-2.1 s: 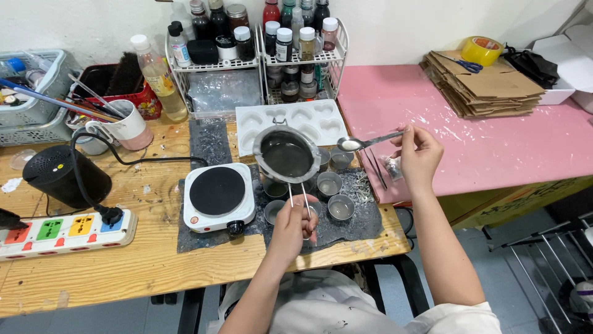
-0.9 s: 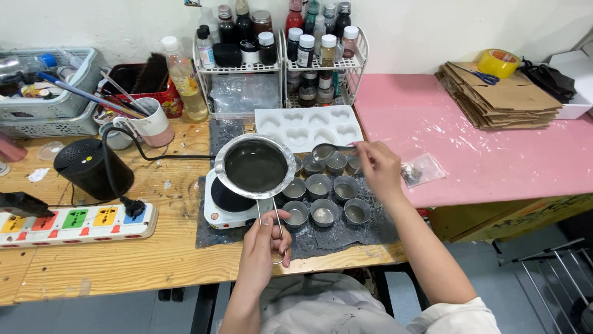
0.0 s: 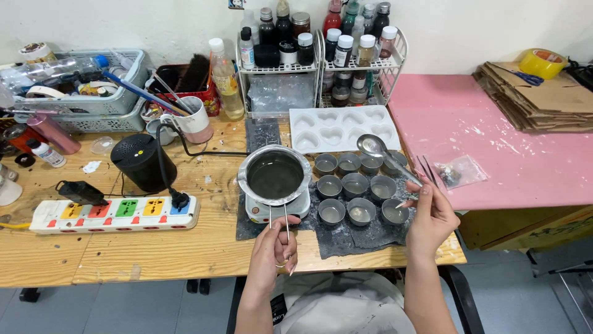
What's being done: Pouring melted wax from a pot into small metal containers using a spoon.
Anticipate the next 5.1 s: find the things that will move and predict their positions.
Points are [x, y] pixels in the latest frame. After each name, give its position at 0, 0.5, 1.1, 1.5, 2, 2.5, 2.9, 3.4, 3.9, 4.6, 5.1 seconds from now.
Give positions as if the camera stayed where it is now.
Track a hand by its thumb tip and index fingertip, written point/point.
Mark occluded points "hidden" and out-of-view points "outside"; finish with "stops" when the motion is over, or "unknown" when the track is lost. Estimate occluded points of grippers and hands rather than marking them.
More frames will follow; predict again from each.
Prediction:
metal spoon: [389, 161] [339, 174] [287, 177] [296, 184] [299, 185] [290, 189] [300, 176] [304, 177] [297, 189] [303, 175] [300, 182]
right hand: [426, 186]/[421, 177] [382, 198]/[376, 188] [304, 188]/[299, 178] [313, 186]/[312, 179] [316, 190]/[316, 184] [309, 198]/[306, 189] [316, 192]/[312, 181] [318, 187]/[318, 181] [312, 192]/[312, 188] [316, 186]/[315, 180] [320, 186]/[320, 184]

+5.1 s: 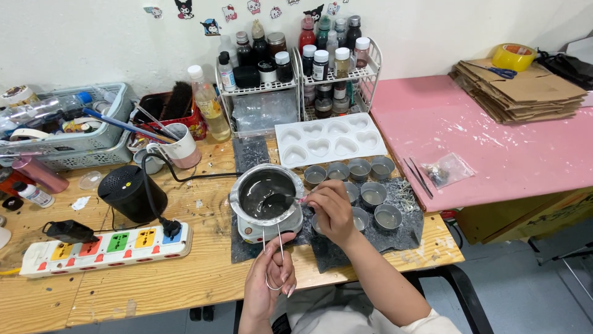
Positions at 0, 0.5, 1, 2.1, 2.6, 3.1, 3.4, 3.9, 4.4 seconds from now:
metal spoon: [287, 199] [279, 206] [293, 190] [280, 192] [284, 192] [282, 190] [282, 203] [276, 203] [276, 197]
left hand: [269, 246]/[294, 236] [269, 247]/[293, 236] [269, 247]/[295, 238] [267, 245]/[296, 238] [277, 241]/[304, 234] [288, 236]/[312, 229] [286, 237]/[309, 230] [265, 243]/[291, 234] [263, 245]/[290, 235]
right hand: [307, 200]/[307, 198] [300, 209]/[299, 207] [307, 184]/[304, 181] [294, 188]/[285, 187] [292, 192]/[289, 187] [297, 202]/[292, 195] [299, 206]/[295, 202] [293, 214]/[289, 206] [293, 212]/[288, 203]

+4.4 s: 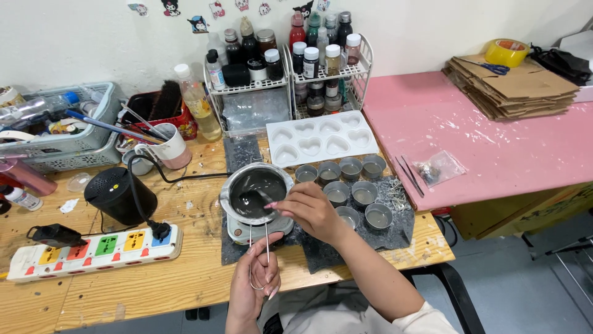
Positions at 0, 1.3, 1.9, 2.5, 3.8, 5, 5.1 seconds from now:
metal spoon: [264, 198] [269, 202] [270, 200] [271, 200] [272, 185] [268, 183] [266, 185]
left hand: [252, 247]/[280, 236] [263, 249]/[291, 241] [265, 249]/[293, 242] [267, 251]/[294, 242] [267, 250]/[294, 243] [264, 250]/[292, 242] [262, 249]/[292, 242]
right hand: [281, 213]/[276, 204] [295, 197]/[290, 197] [293, 198]/[290, 197] [296, 195]/[292, 194] [300, 188]/[297, 183] [295, 188]/[290, 186] [287, 193]/[283, 189]

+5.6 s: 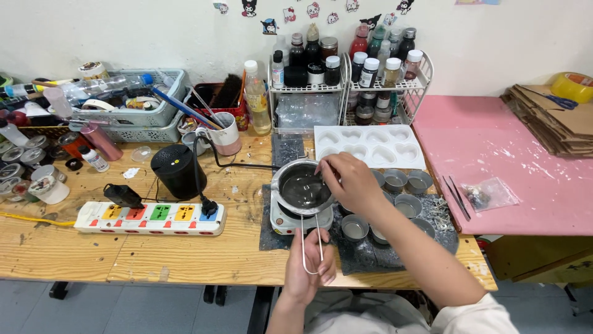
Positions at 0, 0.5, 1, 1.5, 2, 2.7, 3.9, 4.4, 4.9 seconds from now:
metal spoon: [322, 186] [310, 174] [295, 178] [312, 163] [324, 172] [335, 176] [334, 177] [336, 177] [332, 181]
left hand: [295, 227]/[327, 241] [315, 223]/[340, 237] [311, 223]/[334, 239] [298, 222]/[313, 242] [299, 222]/[317, 240] [263, 215]/[265, 206] [255, 209]/[261, 203] stops
right hand: [322, 167]/[322, 169] [302, 157]/[310, 156] [292, 175]/[291, 169] [333, 166]/[319, 163] [338, 175]/[332, 169] [351, 163]/[344, 156] [333, 204]/[333, 203] [333, 195]/[335, 189] [336, 189]/[337, 184]

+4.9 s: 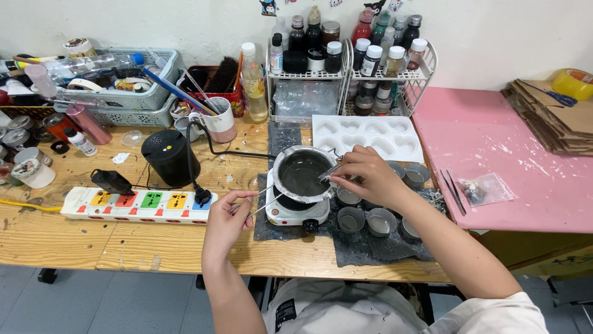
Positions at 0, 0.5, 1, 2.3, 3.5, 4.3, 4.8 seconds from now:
metal spoon: [329, 173] [316, 171] [324, 176] [333, 171] [328, 173] [326, 169] [331, 157]
left hand: [250, 201]/[257, 194] [252, 202]/[259, 195] [252, 202]/[259, 195] [254, 202]/[260, 197] [257, 206]/[263, 198] [271, 221]/[282, 225] [297, 228]/[315, 232]
right hand: [333, 182]/[334, 177] [317, 170]/[314, 164] [325, 210]/[320, 197] [348, 178]/[342, 174] [336, 177]/[330, 168] [333, 151]/[334, 148] [348, 158]/[338, 152]

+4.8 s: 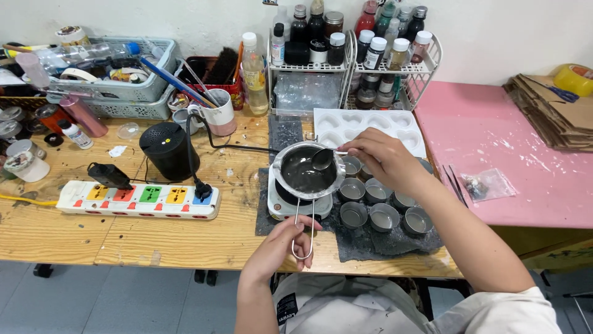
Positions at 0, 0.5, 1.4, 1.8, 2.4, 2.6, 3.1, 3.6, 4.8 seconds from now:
metal spoon: [335, 154] [345, 158] [357, 158] [367, 161] [357, 173] [359, 167] [369, 169] [362, 168] [346, 174]
left hand: [299, 225]/[317, 229] [307, 219]/[322, 228] [316, 219]/[330, 226] [317, 219]/[333, 225] [321, 219]/[336, 225] [323, 219]/[339, 225] [327, 215]/[343, 221] [334, 211]/[351, 217] [341, 208]/[360, 217]
right hand: [352, 155]/[342, 148] [372, 164]/[364, 159] [384, 175]/[380, 168] [397, 174]/[393, 171] [381, 195]/[378, 189] [385, 188]/[382, 180] [394, 196]/[393, 191] [383, 208]/[380, 196] [371, 206]/[371, 196]

